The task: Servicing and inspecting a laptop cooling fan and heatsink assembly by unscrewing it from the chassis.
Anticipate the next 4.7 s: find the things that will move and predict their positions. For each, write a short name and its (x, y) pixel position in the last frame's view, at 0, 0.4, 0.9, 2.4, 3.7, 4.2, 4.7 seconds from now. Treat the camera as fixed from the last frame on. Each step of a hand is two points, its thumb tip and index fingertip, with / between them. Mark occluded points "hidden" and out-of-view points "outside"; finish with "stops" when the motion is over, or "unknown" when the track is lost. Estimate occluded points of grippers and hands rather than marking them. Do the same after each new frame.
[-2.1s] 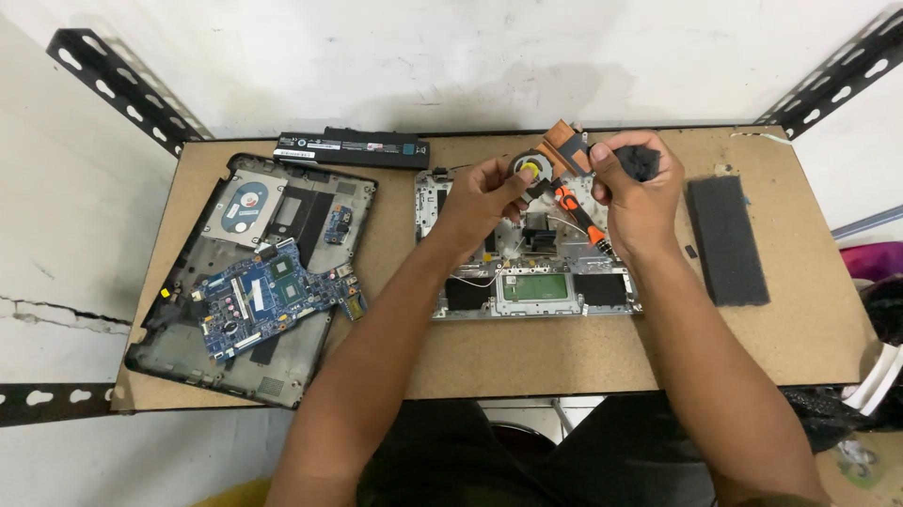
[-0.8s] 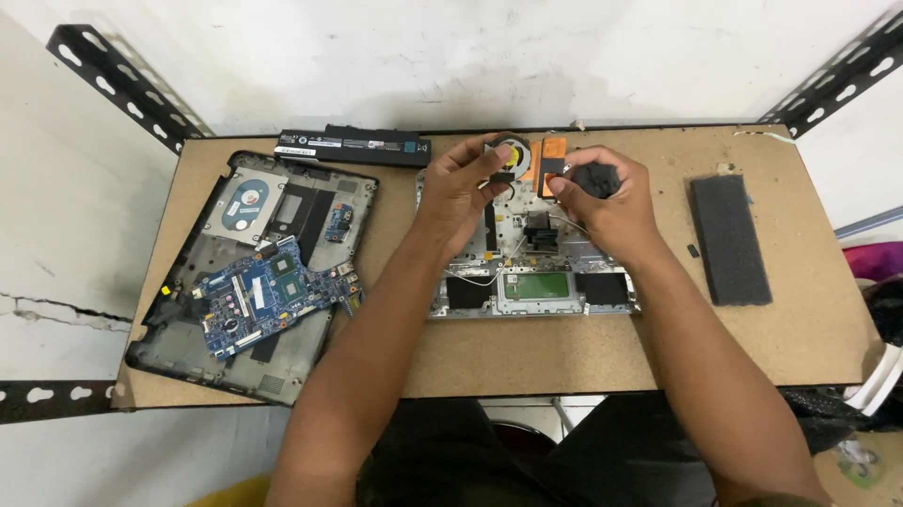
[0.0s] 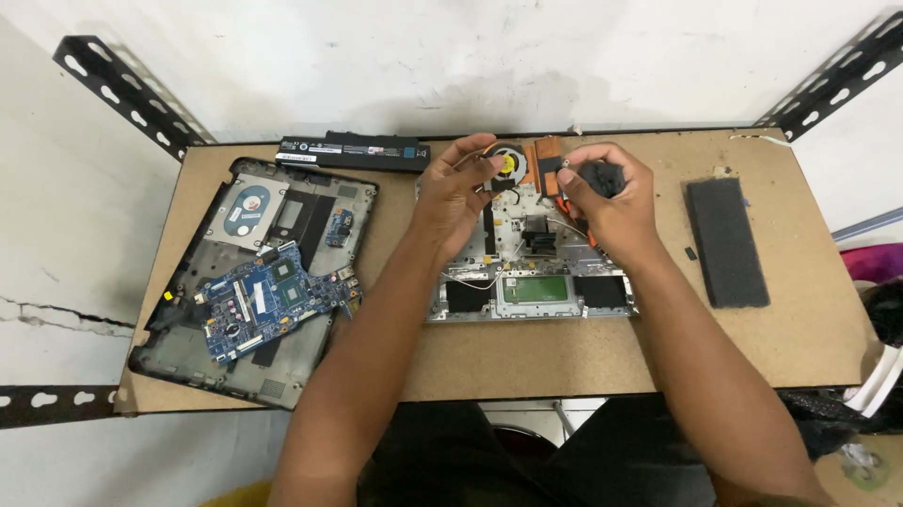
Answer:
crumpled black foam piece: (601, 177) (605, 174) (594, 183) (597, 181) (605, 178) (606, 179) (631, 160)
left hand: (499, 162)/(492, 137) (503, 160)/(500, 140) (498, 159)/(490, 142) (500, 163)/(491, 140) (507, 165)/(510, 160) stops
right hand: (562, 173)/(572, 162) (564, 170)/(571, 160) (557, 180)/(562, 168) (558, 176)/(565, 164) (569, 168)/(572, 154) (566, 164)/(571, 154) (598, 144)/(593, 141)

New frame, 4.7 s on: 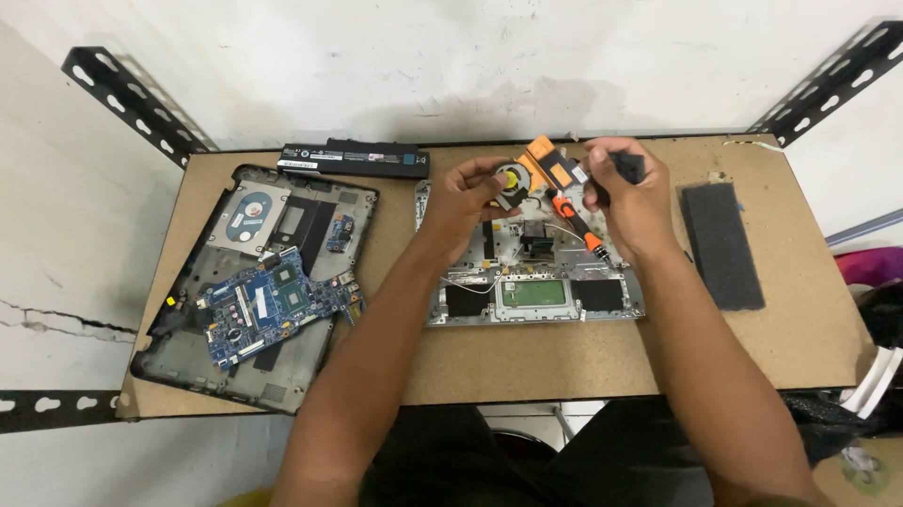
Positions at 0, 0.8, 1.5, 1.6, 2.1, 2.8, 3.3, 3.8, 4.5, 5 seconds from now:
cooling fan with copper heatsink: (532, 172) (491, 153) (483, 163) (482, 162) (488, 165) (543, 183) (534, 199) (533, 201) stops
crumpled black foam piece: (626, 166) (644, 174) (647, 183) stops
orange and black screwdriver: (580, 228) (580, 228) (529, 222) (525, 218) (515, 193) (540, 232) (554, 229) (549, 232) (539, 238) (543, 239)
blue motherboard: (269, 306) (269, 306) (269, 306) (269, 306) (269, 306) (269, 306) (251, 299) (277, 277) (239, 281) (288, 299)
left hand: (507, 177)/(508, 162) (468, 165)/(468, 153) (461, 171)/(458, 165) (461, 172)/(457, 166) (486, 186)/(462, 187) (485, 240)/(476, 204) (361, 330)/(346, 272) (355, 264)/(332, 226) (323, 226)/(311, 210) (343, 310)/(338, 278)
right hand: (594, 151)/(589, 148) (625, 177)/(624, 170) (551, 223)/(561, 199) (556, 219)/(563, 197) (569, 172)/(568, 163) (551, 179)/(554, 182) (542, 198)/(544, 196) stops

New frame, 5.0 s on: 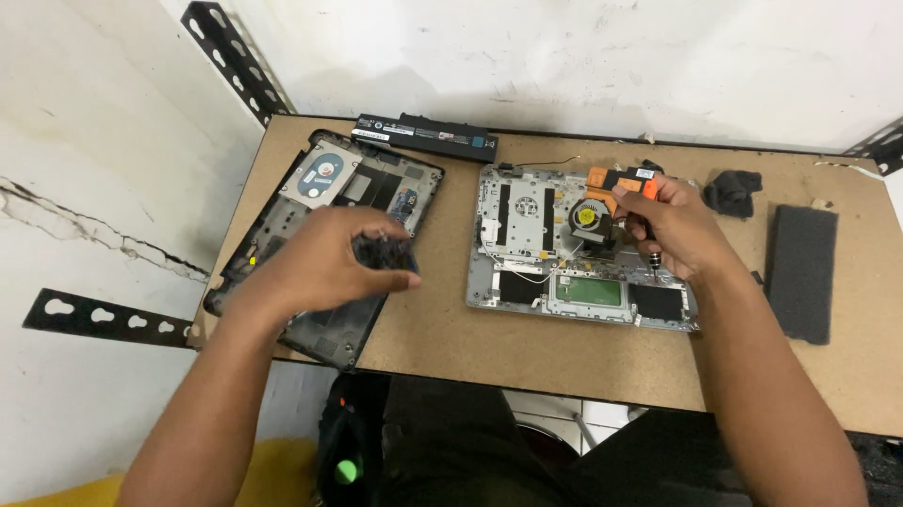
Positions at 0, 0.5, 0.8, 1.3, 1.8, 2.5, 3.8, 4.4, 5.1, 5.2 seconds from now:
cooling fan with copper heatsink: (601, 203) (601, 202) (601, 203) (599, 203) (601, 206) (598, 206) (607, 199) (619, 196) (602, 184) (601, 183)
orange and black screwdriver: (652, 223) (649, 223) (652, 224) (650, 222) (654, 219) (657, 222) (670, 209) stops
blue motherboard: (360, 258) (328, 284) (347, 288) stops
left hand: (412, 275)/(409, 244) (417, 328)/(419, 279) (325, 232)/(337, 220) (335, 232)/(340, 233) (401, 205)/(405, 206) (392, 212)/(390, 221) (586, 195)/(593, 197) (583, 189)/(587, 196) (570, 173)/(577, 178) (564, 173)/(569, 174)
right hand: (616, 194)/(618, 194) (614, 194)/(618, 196) (616, 200)/(620, 198) (611, 208)/(617, 198) (608, 210)/(619, 202) (624, 188)/(624, 197) (636, 179)/(642, 186) (648, 180)/(655, 182) (636, 192)/(636, 187) (630, 197)/(633, 186)

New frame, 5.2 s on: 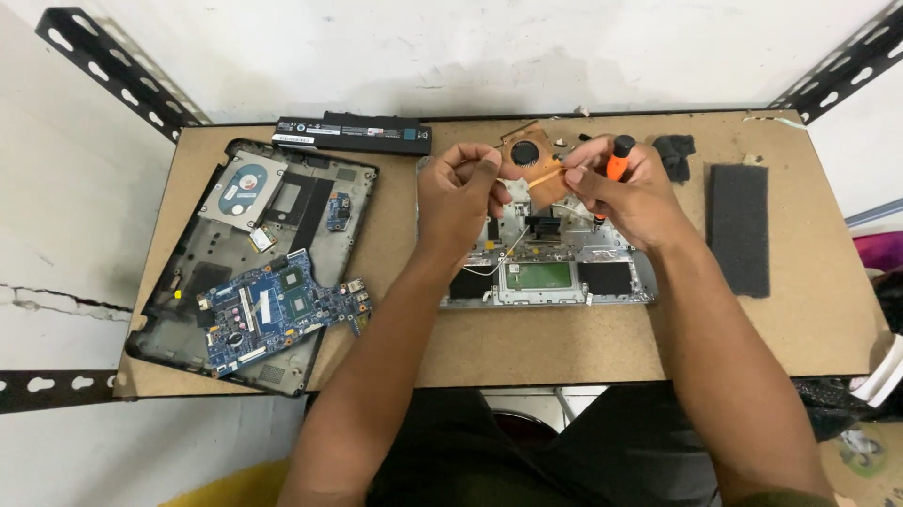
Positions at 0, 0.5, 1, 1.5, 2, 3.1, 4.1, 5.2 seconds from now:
cooling fan with copper heatsink: (535, 165) (535, 165) (543, 155) (540, 154) (541, 154) (539, 149) (523, 207) (529, 205)
orange and black screwdriver: (611, 179) (611, 179) (622, 174) (621, 177) (622, 175) (626, 176) (588, 180) (624, 157)
left hand: (495, 159)/(501, 159) (499, 149)/(498, 136) (528, 168)/(526, 153) (525, 170)/(527, 152) (524, 172)/(522, 151) (529, 166)/(523, 150) (509, 162)/(511, 143) (537, 188)/(535, 169)
right hand: (567, 175)/(568, 164) (564, 177)/(571, 164) (570, 169)/(576, 155) (565, 172)/(573, 159) (563, 169)/(573, 160) (565, 159)/(576, 152) (550, 198)/(545, 186) (665, 115)/(604, 143)

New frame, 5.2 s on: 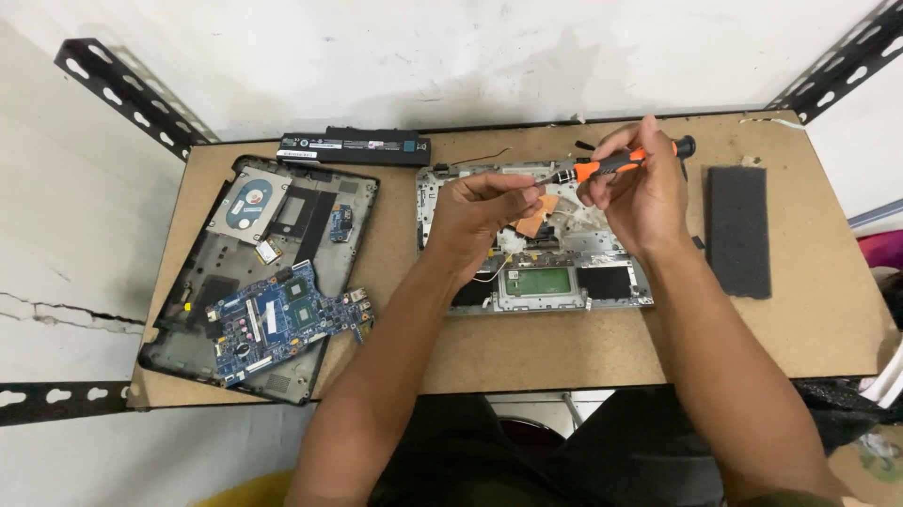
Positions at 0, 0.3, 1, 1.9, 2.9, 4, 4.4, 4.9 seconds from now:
cooling fan with copper heatsink: (526, 213) (526, 213) (526, 213) (526, 213) (515, 212) (524, 183) stops
left hand: (532, 196)/(529, 177) (530, 192)/(527, 177) (529, 190)/(525, 178) (532, 198)/(531, 184) (514, 216)/(480, 193) (501, 183)/(502, 163) stops
right hand: (655, 122)/(597, 150) (640, 131)/(596, 157) (607, 156)/(595, 164) (598, 168)/(589, 170) (605, 155)/(598, 158) (605, 157)/(598, 162) (597, 163)/(588, 166) (596, 162)/(587, 166)

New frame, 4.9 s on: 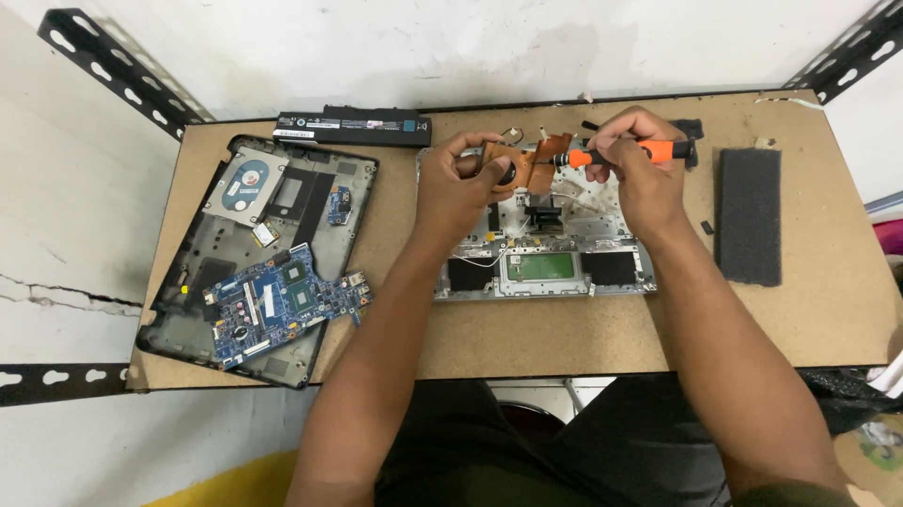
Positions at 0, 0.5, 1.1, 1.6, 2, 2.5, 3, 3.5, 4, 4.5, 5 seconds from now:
cooling fan with copper heatsink: (526, 166) (525, 165) (514, 157) (518, 159) (520, 160) (520, 160) (520, 161) (521, 161) (520, 160) (510, 154) (512, 157)
orange and black screwdriver: (621, 154) (620, 152) (622, 153) (622, 157) (621, 163) (603, 181) (599, 180) (596, 182) (590, 184) (579, 163) (581, 164)
left hand: (506, 160)/(503, 140) (502, 155)/(499, 143) (490, 145)/(488, 139) (495, 146)/(500, 143) stops
right hand: (603, 141)/(594, 145) (605, 142)/(596, 144) (610, 142)/(600, 144) (609, 146)/(600, 148) (602, 150)/(593, 155) (580, 161)/(572, 166) (579, 160)/(568, 165) (574, 160)/(566, 166) (568, 161)/(562, 166) (543, 162)/(567, 154) (555, 158)/(578, 139)

